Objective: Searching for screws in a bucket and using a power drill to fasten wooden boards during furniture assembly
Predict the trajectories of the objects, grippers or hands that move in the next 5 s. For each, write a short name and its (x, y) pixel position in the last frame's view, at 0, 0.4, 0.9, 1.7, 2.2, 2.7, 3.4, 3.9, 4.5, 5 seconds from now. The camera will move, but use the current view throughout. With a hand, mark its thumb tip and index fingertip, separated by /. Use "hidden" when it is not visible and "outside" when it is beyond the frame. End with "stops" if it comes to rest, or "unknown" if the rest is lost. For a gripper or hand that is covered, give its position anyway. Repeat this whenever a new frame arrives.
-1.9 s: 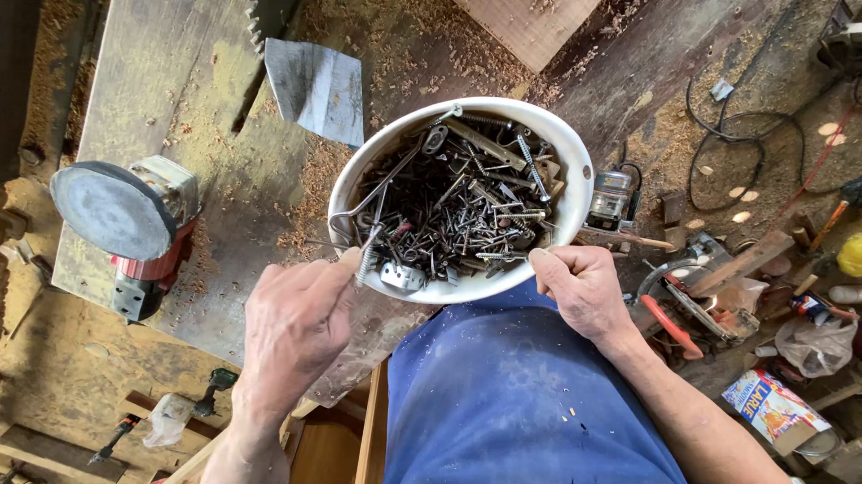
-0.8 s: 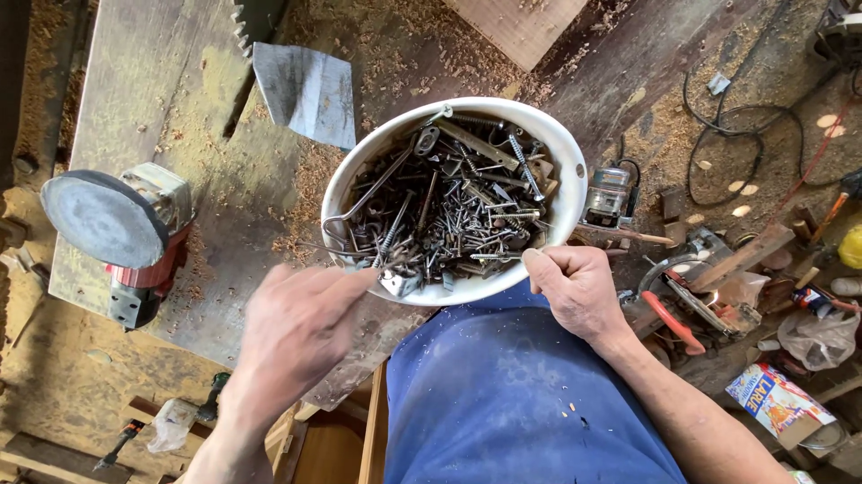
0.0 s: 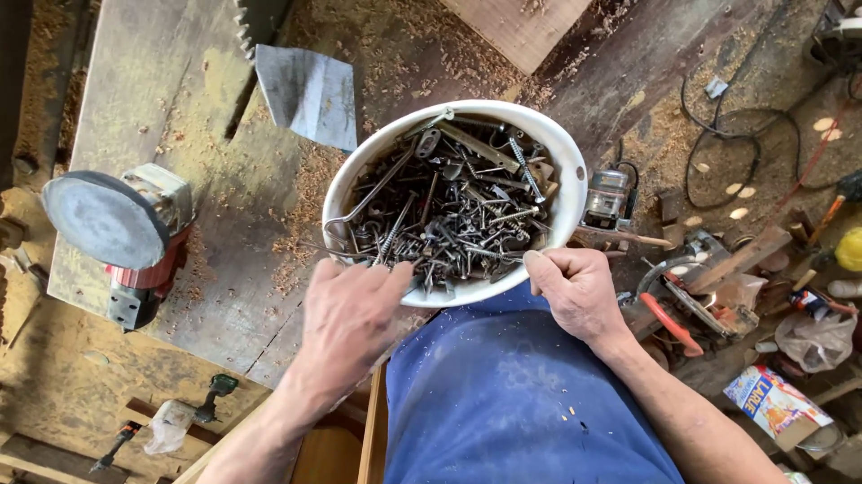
small dark screw: hidden hidden hidden hidden hidden hidden hidden (472, 328) (494, 325) hidden
left hand: (380, 294)/(398, 291) (350, 298)/(373, 301) (405, 285)/(423, 282) (389, 265)/(398, 269) (248, 178)/(254, 167) (454, 302)/(447, 274) (463, 281)/(460, 281) (471, 320)/(471, 317) (437, 288)/(455, 276) (491, 263)/(514, 253)
right hand: (525, 254)/(536, 295) (524, 254)/(538, 296) (524, 252)/(536, 294) (528, 256)/(538, 299) (523, 259)/(533, 298) (524, 257)/(529, 302) (556, 269)/(545, 284) (547, 300)/(529, 311) (518, 303)/(476, 315) (541, 294)/(539, 314)

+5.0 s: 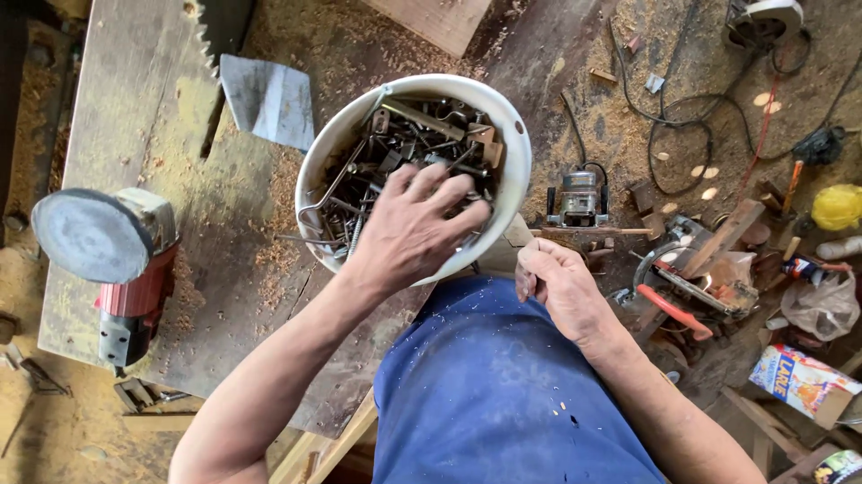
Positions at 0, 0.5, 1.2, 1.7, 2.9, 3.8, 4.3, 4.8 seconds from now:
left hand: (465, 227)/(482, 209) (425, 243)/(455, 231) (408, 231)/(417, 221) (366, 231)/(369, 221) (471, 277)/(465, 248) (409, 259)/(417, 248) (432, 194)/(439, 205) (448, 257)/(435, 252)
right hand: (520, 255)/(523, 275) (488, 236)/(502, 268) (529, 234)/(492, 250) (516, 244)/(472, 256) (494, 229)/(490, 260) (495, 232)/(498, 261) (492, 235)/(496, 260) (489, 238)/(495, 260)

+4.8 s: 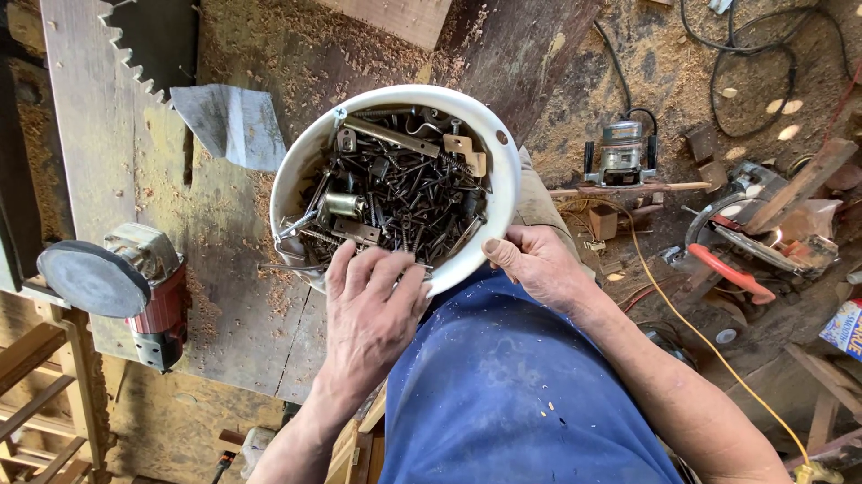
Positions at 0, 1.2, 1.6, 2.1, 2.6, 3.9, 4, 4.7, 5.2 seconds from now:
left hand: (431, 282)/(418, 275) (430, 220)/(435, 216) (416, 217)/(428, 219) (409, 266)/(407, 275) (456, 206)/(452, 201) (390, 282)/(381, 271) (389, 280)/(380, 270) (402, 280)/(394, 276) (416, 285)/(421, 278)

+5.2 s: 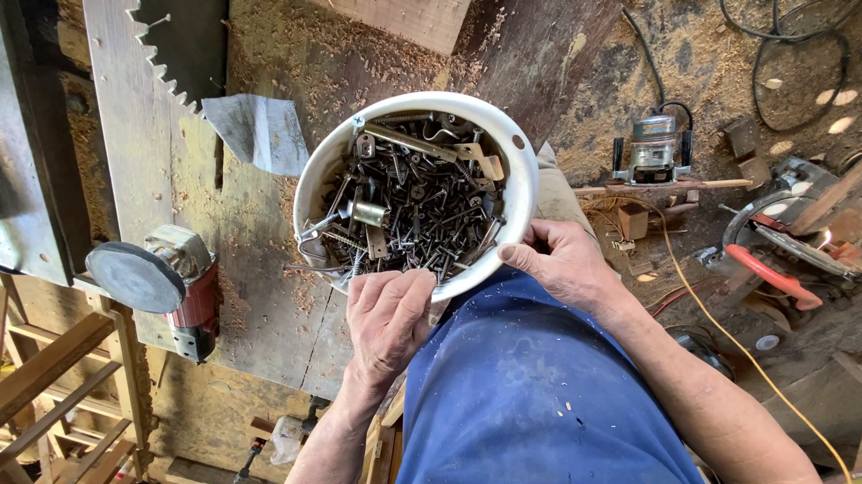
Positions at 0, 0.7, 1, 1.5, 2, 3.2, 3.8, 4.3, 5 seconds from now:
white bucket of screws and hardware: (416, 198) (414, 199) (413, 198) (418, 200) (419, 202) (393, 206) (389, 208) (382, 212) (404, 199)
long flat brass bar: (411, 141) (411, 141) (422, 146) (389, 200) (333, 287) (173, 350) stops
left hand: (431, 288)/(436, 281) (401, 199)/(421, 193) (380, 157)/(405, 138) (348, 183)/(367, 186) (348, 310)/(327, 292) (423, 294)/(420, 273) (344, 219)/(324, 196) (343, 251)/(354, 260) (447, 206)/(367, 182)
right hand: (492, 243)/(521, 260) (495, 246)/(524, 261) (492, 247)/(521, 259) (495, 244)/(524, 258) (509, 238)/(519, 251) (504, 208)/(527, 225) (500, 219)/(519, 236) (483, 228)/(502, 243) (523, 202)/(538, 214)

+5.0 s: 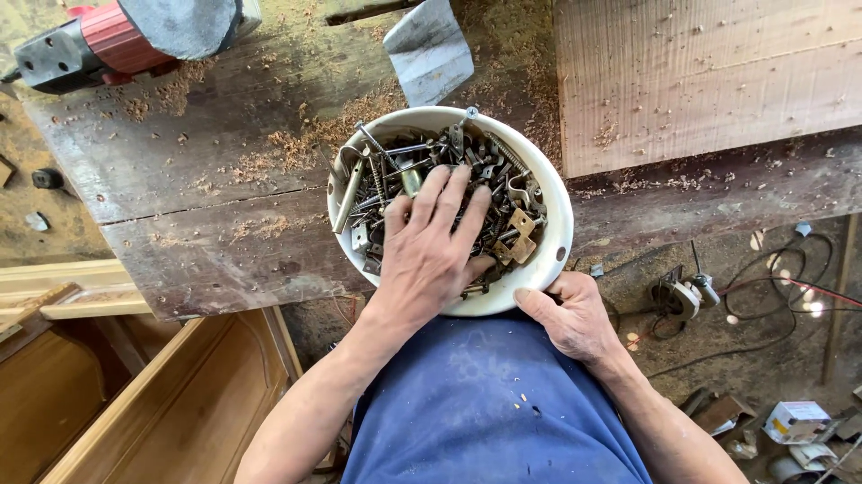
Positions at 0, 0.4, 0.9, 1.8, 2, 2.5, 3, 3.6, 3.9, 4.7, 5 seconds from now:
long flat brass bar: (349, 195) (349, 195) (349, 195) (332, 191) (308, 167) stops
left hand: (493, 254)/(484, 193) (439, 274)/(437, 248) (475, 260)/(476, 234) (388, 262)/(390, 258) (408, 262)/(407, 258) (440, 252)/(452, 245) (469, 268)/(482, 199) (459, 229)/(486, 174) (444, 205)/(469, 180) (417, 219)/(433, 220) (419, 231)/(431, 228)
right hand: (523, 294)/(523, 309) (520, 288)/(520, 307) (527, 280)/(530, 298) (524, 285)/(530, 303) (524, 285)/(530, 304) (527, 286)/(530, 301) (525, 282)/(529, 300) (528, 282)/(529, 293) (522, 281)/(526, 296) (523, 269)/(532, 290) (524, 267)/(527, 285)

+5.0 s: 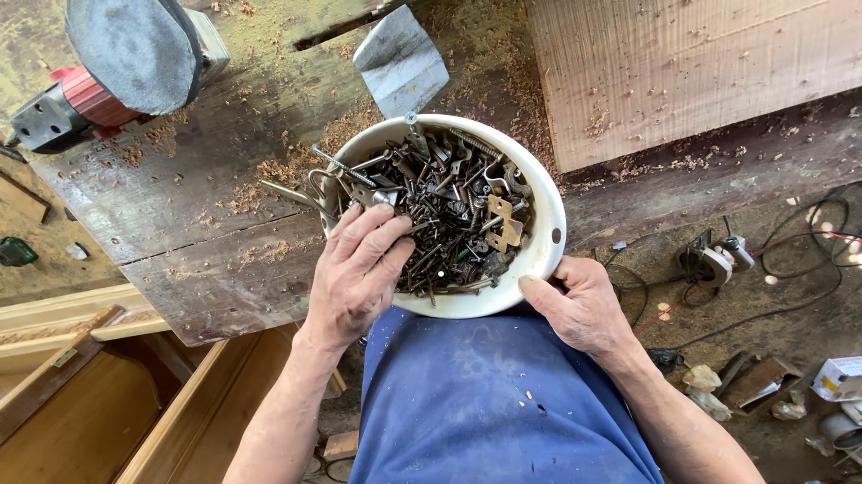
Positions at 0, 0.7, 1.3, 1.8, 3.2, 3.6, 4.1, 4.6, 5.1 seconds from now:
long silver bolt: (342, 165) (342, 165) (342, 165) (336, 129) (347, 100) stops
left hand: (404, 248)/(415, 245) (392, 239)/(408, 226) (413, 229)/(417, 232) (477, 240)/(466, 184) (414, 195)/(435, 183) (422, 207)/(442, 186) (446, 209)/(458, 211) (433, 246)/(444, 257) (473, 261)/(487, 252)
right hand: (515, 274)/(520, 293) (517, 274)/(519, 290) (519, 273)/(523, 290) (534, 273)/(530, 281) (531, 266)/(532, 277) (528, 264)/(531, 276) (530, 266)/(536, 280) stops

